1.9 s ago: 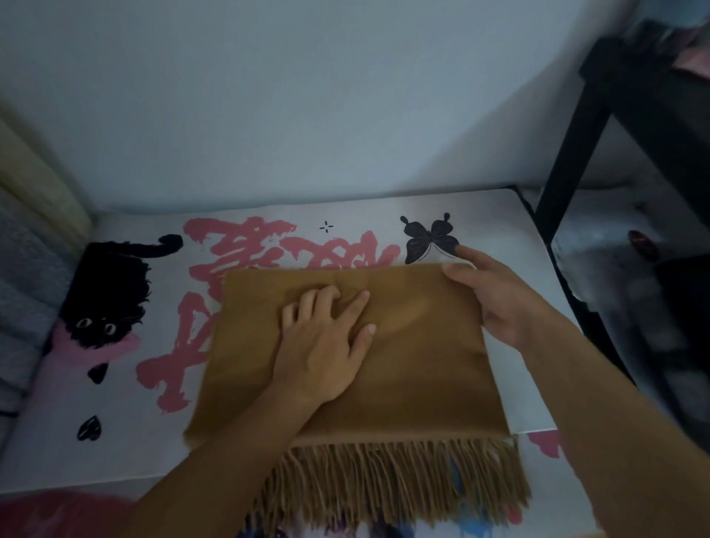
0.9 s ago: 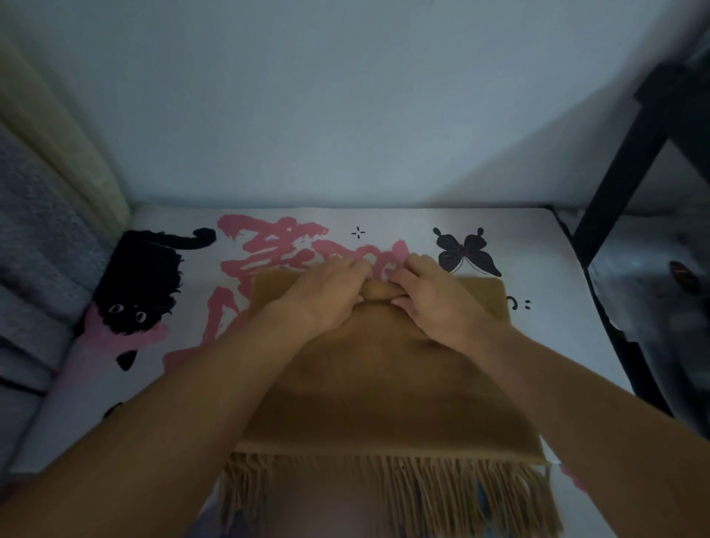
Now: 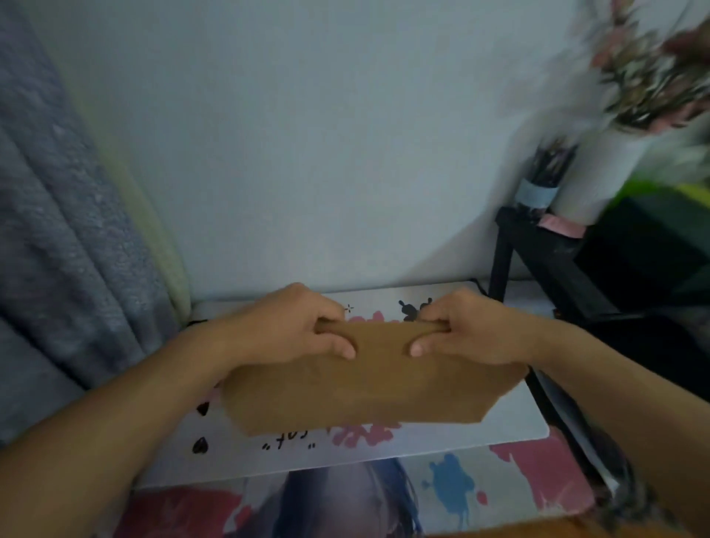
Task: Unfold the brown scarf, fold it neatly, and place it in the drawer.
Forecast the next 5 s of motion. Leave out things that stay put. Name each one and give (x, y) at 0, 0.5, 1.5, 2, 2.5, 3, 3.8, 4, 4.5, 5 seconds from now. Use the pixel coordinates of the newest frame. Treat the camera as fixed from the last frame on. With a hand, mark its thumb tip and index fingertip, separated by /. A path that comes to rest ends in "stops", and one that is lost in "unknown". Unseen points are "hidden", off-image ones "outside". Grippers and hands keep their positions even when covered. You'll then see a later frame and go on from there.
brown fringed scarf: (372, 379) (364, 467) (351, 308) (356, 391) (351, 375) (345, 367) (308, 456) (296, 470) (267, 490) outside
left hand: (359, 351)/(328, 346) (299, 378)/(311, 369) (266, 286)/(263, 277) (270, 484)/(282, 464) (261, 398)/(269, 383) (261, 292)/(266, 283) (293, 383)/(308, 364) (307, 367)/(297, 359) (241, 374)/(250, 357) (179, 535)/(180, 517)
right hand: (410, 348)/(436, 346) (430, 365)/(420, 356) (454, 282)/(468, 270) (459, 436)/(453, 421) (462, 382)/(465, 376) (423, 289)/(424, 290) (306, 393)/(304, 400) (290, 405)/(271, 381) (357, 452)/(353, 409) outside

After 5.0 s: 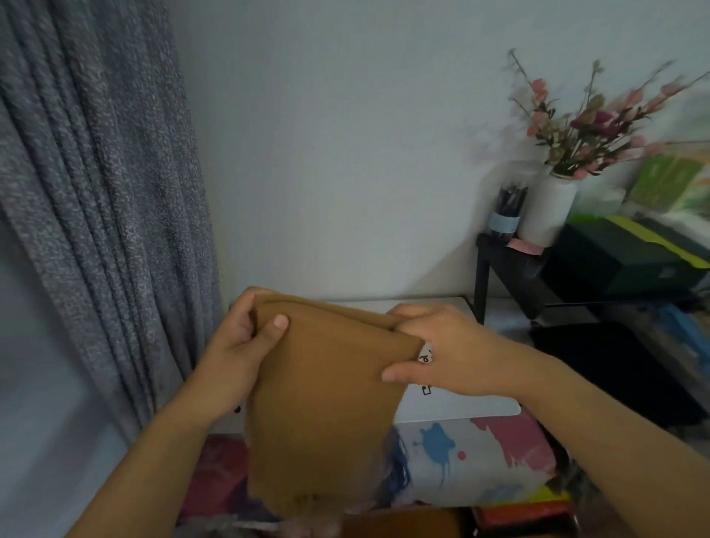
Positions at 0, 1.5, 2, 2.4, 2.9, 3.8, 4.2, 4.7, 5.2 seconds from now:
brown fringed scarf: (324, 399) (377, 365) (378, 372) (379, 382) (380, 378) (383, 338) (457, 315) (676, 407) outside
left hand: (291, 311)/(291, 307) (342, 385)/(333, 361) (335, 435)/(352, 398) (326, 438)/(342, 422) (378, 404)/(368, 385) (387, 347)/(389, 331) (433, 288)/(441, 270) (555, 382)/(535, 367) (652, 338)/(655, 310)
right hand: (381, 371)/(392, 363) (372, 377)/(373, 361) (413, 395)/(404, 390) (424, 451)/(414, 420) (375, 378)/(379, 364) (412, 357)/(411, 304) (475, 350)/(459, 326) (654, 423)/(614, 403) outside

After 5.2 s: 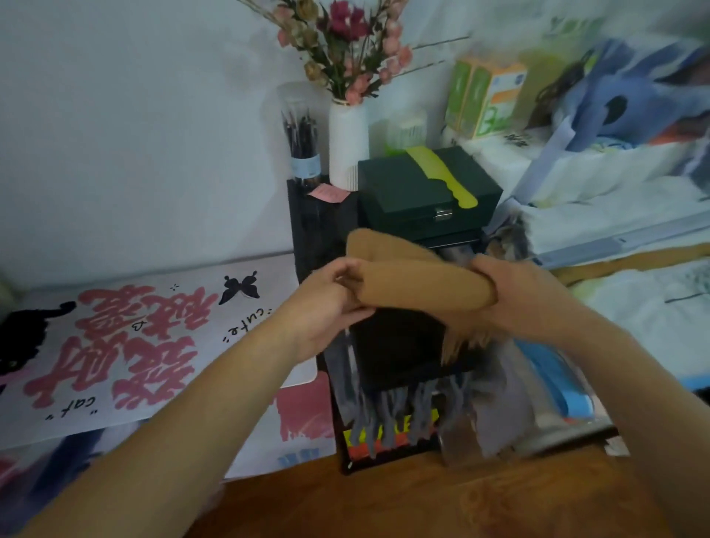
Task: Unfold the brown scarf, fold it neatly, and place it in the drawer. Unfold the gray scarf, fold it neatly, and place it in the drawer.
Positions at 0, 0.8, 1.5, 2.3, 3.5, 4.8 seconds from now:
brown fringed scarf: (419, 283) (415, 314) (403, 314) (402, 320) (372, 348) (372, 348)
left hand: (355, 309)/(372, 273) (369, 341)/(373, 312) (359, 343)/(361, 311) (383, 317)/(355, 299) outside outside
right hand: (475, 303)/(476, 286) (443, 341)/(431, 308) (415, 302)/(419, 282) (441, 298)/(454, 292) (226, 508)/(223, 493) outside

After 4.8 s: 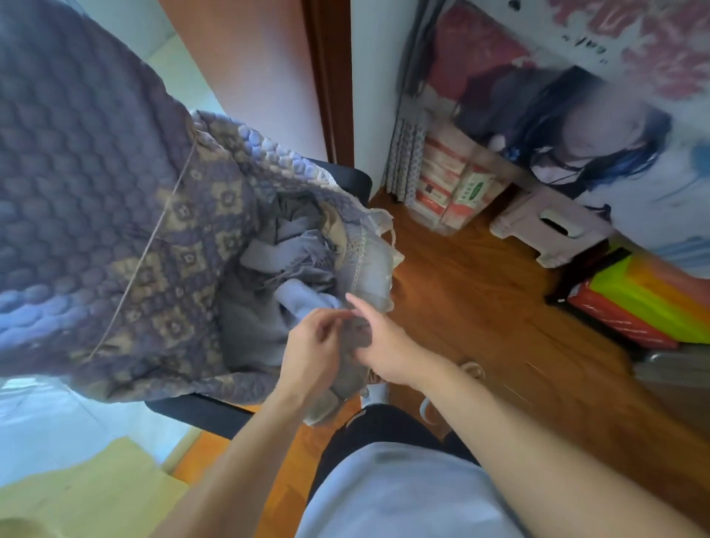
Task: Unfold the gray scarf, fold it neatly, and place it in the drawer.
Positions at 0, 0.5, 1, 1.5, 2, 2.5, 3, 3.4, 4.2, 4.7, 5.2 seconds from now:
gray fringed scarf: (291, 291) (329, 252) outside hidden hidden outside outside outside outside outside outside
left hand: (333, 319)/(353, 311) (312, 302)/(296, 262) outside unknown
right hand: (346, 350)/(343, 299) (398, 195)/(373, 192) unknown

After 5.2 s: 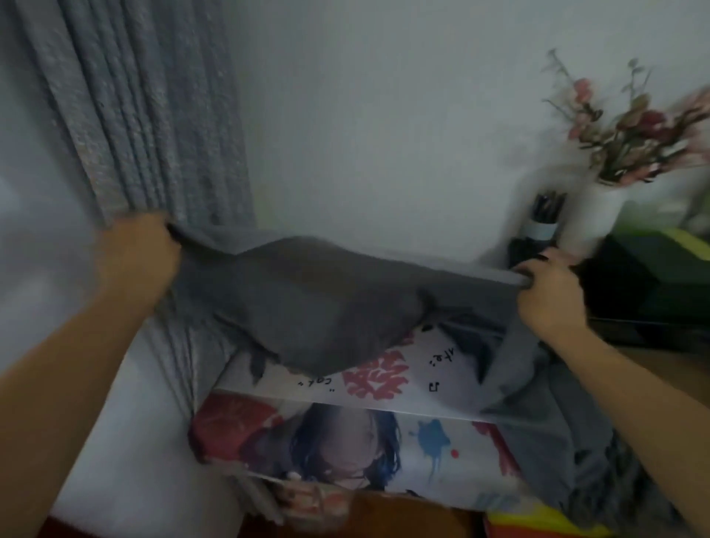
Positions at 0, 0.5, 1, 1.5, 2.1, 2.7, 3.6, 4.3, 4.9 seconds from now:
gray fringed scarf: (372, 305) (420, 349) (396, 335) (423, 309) (416, 245) (437, 288) (424, 276) (412, 424) (409, 264)
left hand: (165, 249)/(166, 241) (382, 372)/(383, 374) (322, 329)/(313, 294) (365, 256)/(379, 261) (251, 155)/(242, 163) (376, 186)/(392, 182) (348, 168)/(349, 165) (325, 481)/(313, 464) (292, 173)/(298, 165)
right hand: (532, 292)/(520, 276) (426, 379)/(417, 368) (490, 290)/(482, 288) (558, 315)/(550, 320) (703, 135)/(681, 147) (545, 268)/(562, 264) (604, 201)/(590, 202) outside (643, 204)/(616, 201)

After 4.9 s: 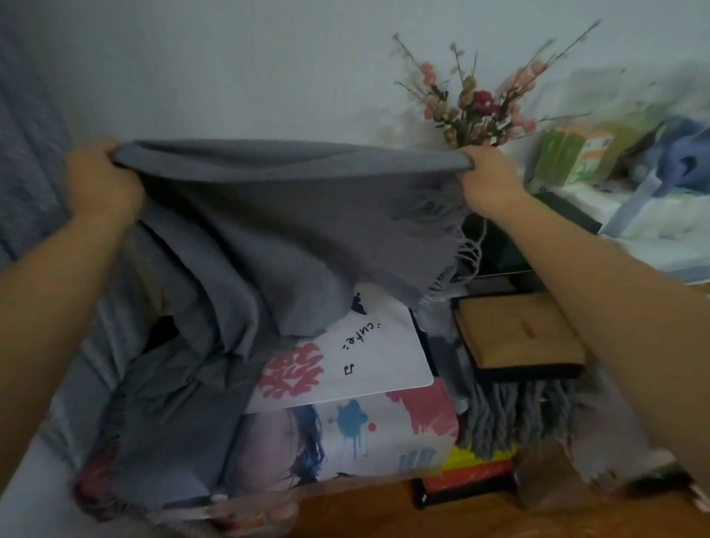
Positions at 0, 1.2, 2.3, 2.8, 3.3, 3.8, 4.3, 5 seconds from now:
gray fringed scarf: (277, 255) (303, 349) (350, 383) (355, 372) (337, 355) (325, 348) (284, 347) (323, 352)
left hand: (118, 172)/(128, 160) (210, 394)/(218, 399) (329, 367)/(331, 376) (328, 379)/(313, 384) (376, 366)/(351, 313) (305, 366)/(307, 370) (289, 375)/(290, 372) (207, 426)/(208, 414)
right hand: (466, 171)/(449, 170) (458, 333)/(440, 331) (485, 302)/(487, 314) (521, 335)/(523, 342) (428, 290)/(417, 289) (468, 274)/(476, 262) (350, 304)/(329, 299) (415, 305)/(398, 282)

